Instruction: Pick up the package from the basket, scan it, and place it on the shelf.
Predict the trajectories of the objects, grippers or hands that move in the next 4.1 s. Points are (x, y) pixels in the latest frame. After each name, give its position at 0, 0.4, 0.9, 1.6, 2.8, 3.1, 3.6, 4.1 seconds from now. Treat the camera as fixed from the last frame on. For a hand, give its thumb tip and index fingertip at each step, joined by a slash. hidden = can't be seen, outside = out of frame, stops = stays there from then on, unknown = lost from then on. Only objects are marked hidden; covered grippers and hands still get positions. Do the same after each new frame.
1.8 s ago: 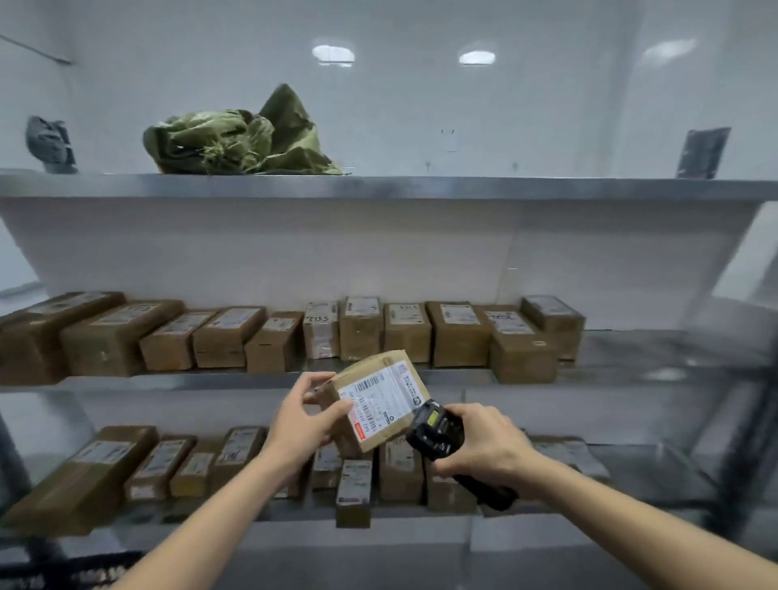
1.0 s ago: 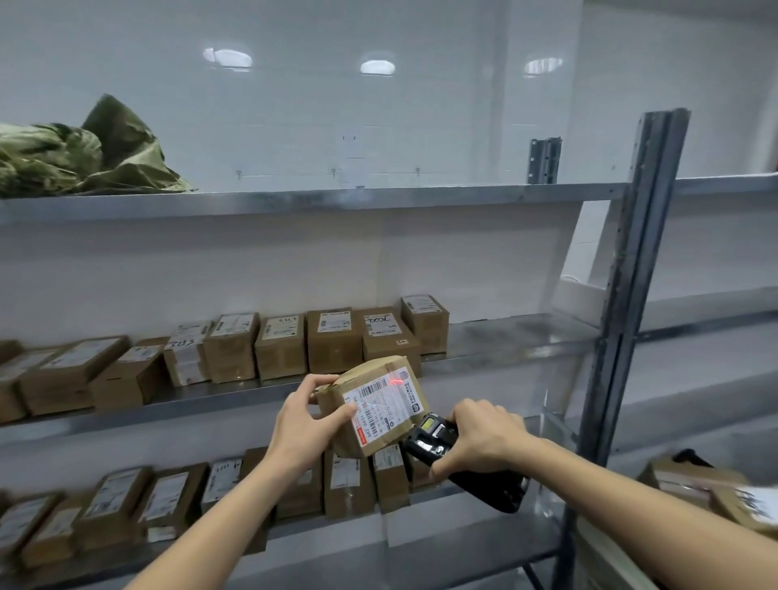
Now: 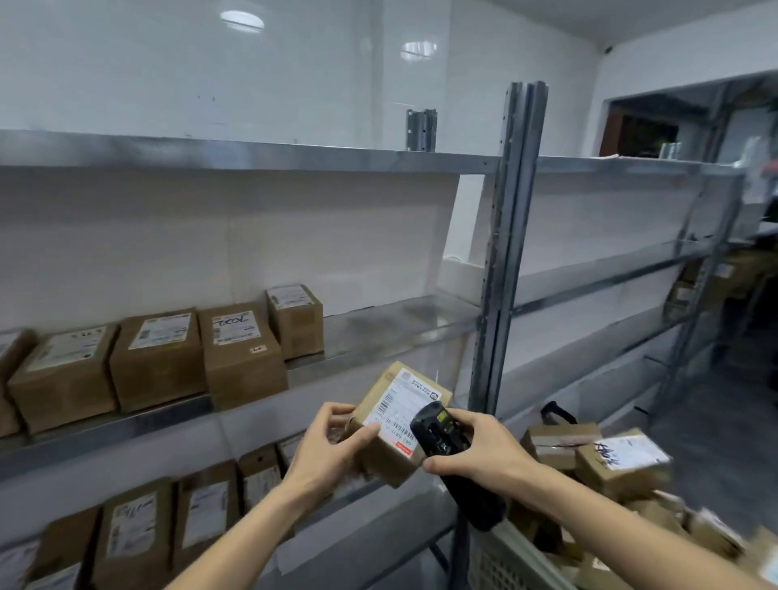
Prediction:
black handheld barcode scanner: (457, 465) (476, 425) (453, 442) (436, 430) (372, 445) (173, 540) outside outside
small cardboard box with red-marked label: (399, 421) (432, 422) (417, 440) (402, 432) (411, 419) (411, 419) hidden hidden
left hand: (380, 429)/(360, 417) (428, 432)/(411, 416) (420, 456)/(402, 442) (408, 435)/(396, 429) (318, 446)/(303, 442) (88, 553)/(74, 542) unknown
right hand: (424, 473)/(426, 432) (456, 431)/(462, 400) (438, 450)/(433, 427) (425, 436)/(417, 420) (355, 453)/(349, 420) (138, 564)/(148, 519) outside outside

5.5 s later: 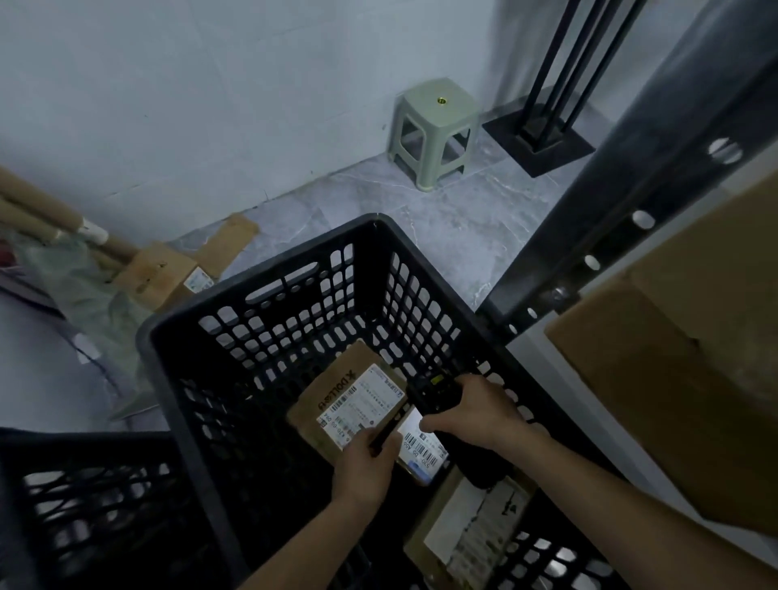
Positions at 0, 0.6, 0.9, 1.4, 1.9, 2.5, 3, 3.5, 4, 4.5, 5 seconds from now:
black handheld barcode scanner: (455, 423) (461, 428) (458, 442) (497, 583) hidden hidden hidden hidden hidden hidden hidden
small cardboard box with blue-marked label: (419, 445) (406, 441) (384, 429) (364, 499) hidden hidden hidden hidden hidden hidden hidden
left hand: (398, 431)/(384, 430) (373, 434)/(360, 423) (338, 419)/(336, 397) (279, 476)/(285, 457) unknown
right hand: (415, 427)/(440, 401) (421, 422)/(440, 402) (408, 429)/(435, 387) (423, 554)/(457, 477) unknown

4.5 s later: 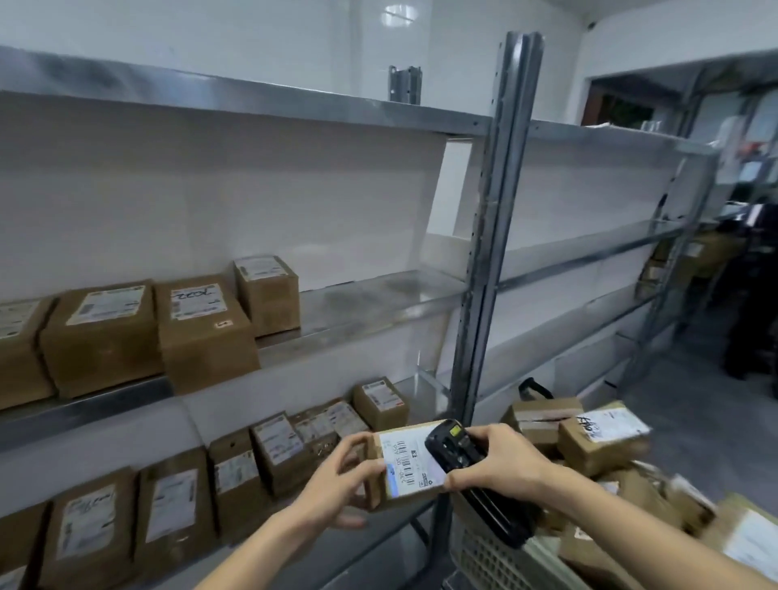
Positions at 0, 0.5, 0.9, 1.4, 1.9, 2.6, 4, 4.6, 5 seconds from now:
black handheld barcode scanner: (474, 480) (508, 410) (483, 407) (462, 413) (453, 403) (447, 396) outside outside hidden
small cardboard box with blue-marked label: (407, 464) (468, 414) (454, 389) (437, 403) (429, 393) (425, 388) hidden hidden hidden
left hand: (386, 469)/(379, 442) (457, 426)/(450, 410) (460, 402)/(438, 393) (444, 419)/(435, 418) (433, 407)/(423, 407) (427, 398)/(425, 406) unknown
right hand: (445, 492)/(451, 465) (487, 417)/(488, 398) (463, 409)/(466, 394) (448, 417)/(446, 400) (439, 405)/(437, 390) (433, 398)/(433, 384) outside unknown

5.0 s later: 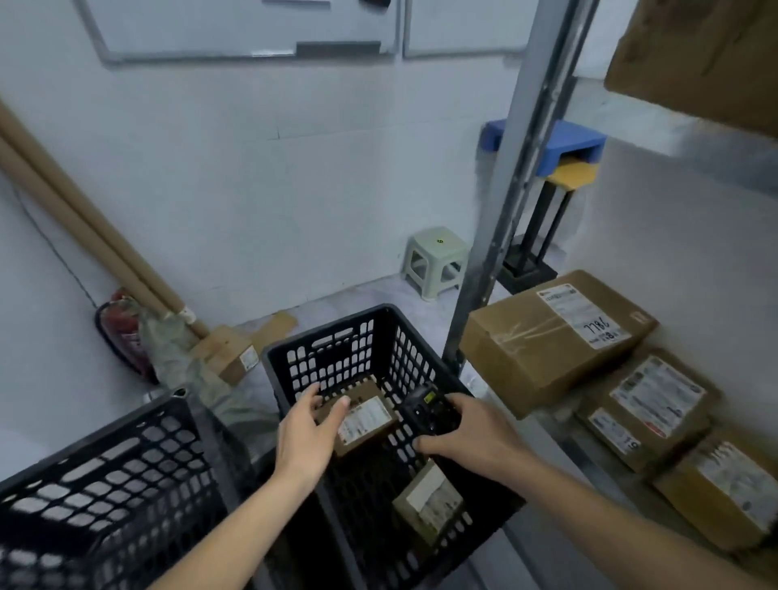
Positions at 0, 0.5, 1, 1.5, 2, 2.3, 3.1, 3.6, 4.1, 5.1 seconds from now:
black handheld barcode scanner: (438, 420) (408, 391) (396, 398) (391, 400) (398, 377) (397, 356) hidden hidden hidden hidden
cardboard box with printed DOLL logo: (357, 416) (358, 414) (352, 427) (352, 426) (357, 389) (351, 363) (549, 230) hidden hidden hidden
left hand: (347, 395)/(315, 377) (351, 377)/(326, 375) (343, 394)/(316, 399) (343, 397)/(326, 413) (336, 370)/(317, 373) (318, 344)/(301, 337) (420, 142)/(374, 64) unknown
right hand: (415, 445)/(435, 416) (389, 403)/(411, 386) (385, 411)/(396, 400) (376, 411)/(387, 404) (378, 381)/(393, 373) (373, 369)/(390, 357) unknown

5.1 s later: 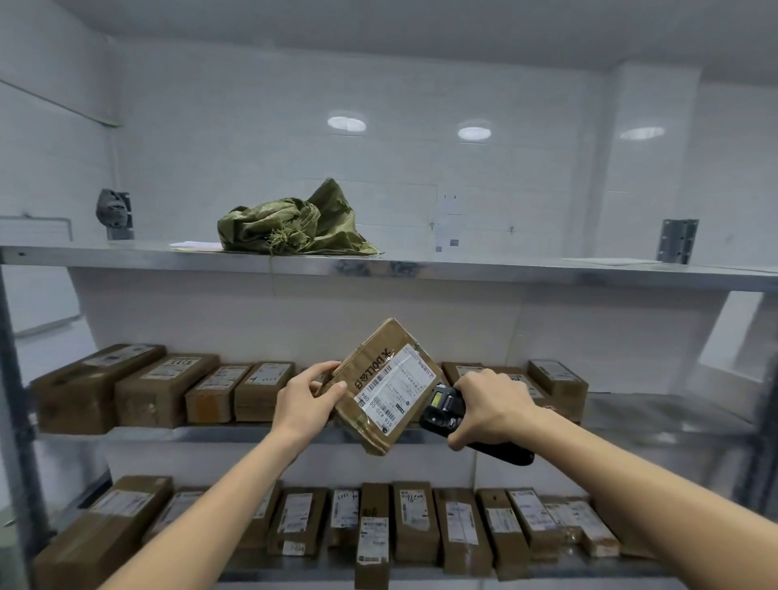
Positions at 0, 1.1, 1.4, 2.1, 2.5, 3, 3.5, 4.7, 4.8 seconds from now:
black handheld barcode scanner: (468, 425) outside (764, 452) (684, 431) (666, 415) (682, 398) (581, 368) outside outside
cardboard box with printed DOLL logo: (385, 386) (686, 418) (681, 414) (630, 411) (615, 400) (624, 409) (624, 409) hidden hidden
left hand: (343, 380)/(343, 364) (666, 439)/(637, 407) (667, 428)/(642, 404) (625, 427)/(615, 416) (615, 416)/(593, 412) (619, 393)/(598, 384) (516, 367)/(491, 353) outside outside
right hand: (445, 444)/(461, 409) (746, 463)/(735, 439) (734, 447)/(719, 425) (668, 432)/(661, 423) (655, 420)/(644, 410) (668, 400)/(659, 391) (569, 373)/(548, 342) outside outside

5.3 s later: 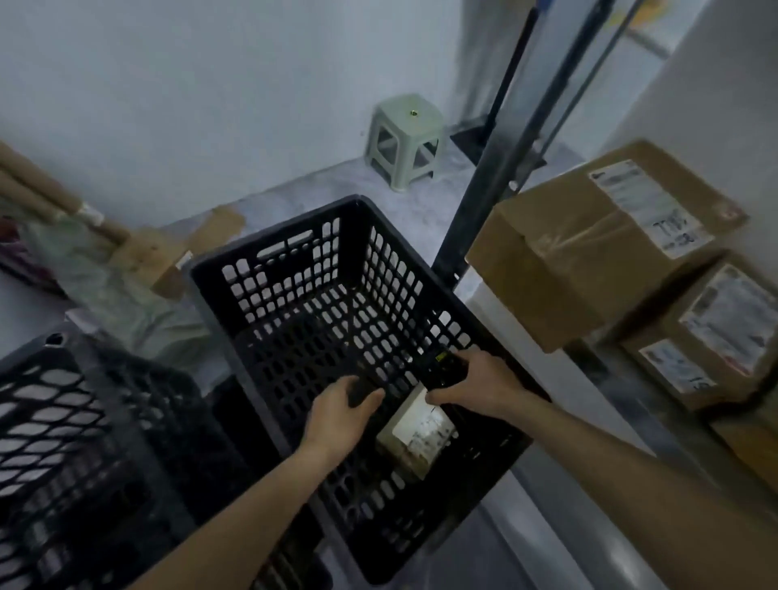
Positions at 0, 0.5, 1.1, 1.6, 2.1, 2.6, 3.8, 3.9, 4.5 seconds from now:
black handheld barcode scanner: (444, 371) (443, 379) (457, 367) (498, 396) hidden hidden hidden hidden hidden
cardboard box with handwritten, yellow-marked label: (417, 433) (420, 431) (398, 389) (357, 362) hidden hidden hidden hidden hidden
left hand: (383, 386)/(356, 375) (395, 414)/(376, 422) (353, 376)/(333, 370) (272, 290)/(261, 278) unknown
right hand: (423, 399)/(447, 360) (427, 406)/(441, 389) (432, 369)/(443, 354) (453, 367)/(467, 327) unknown

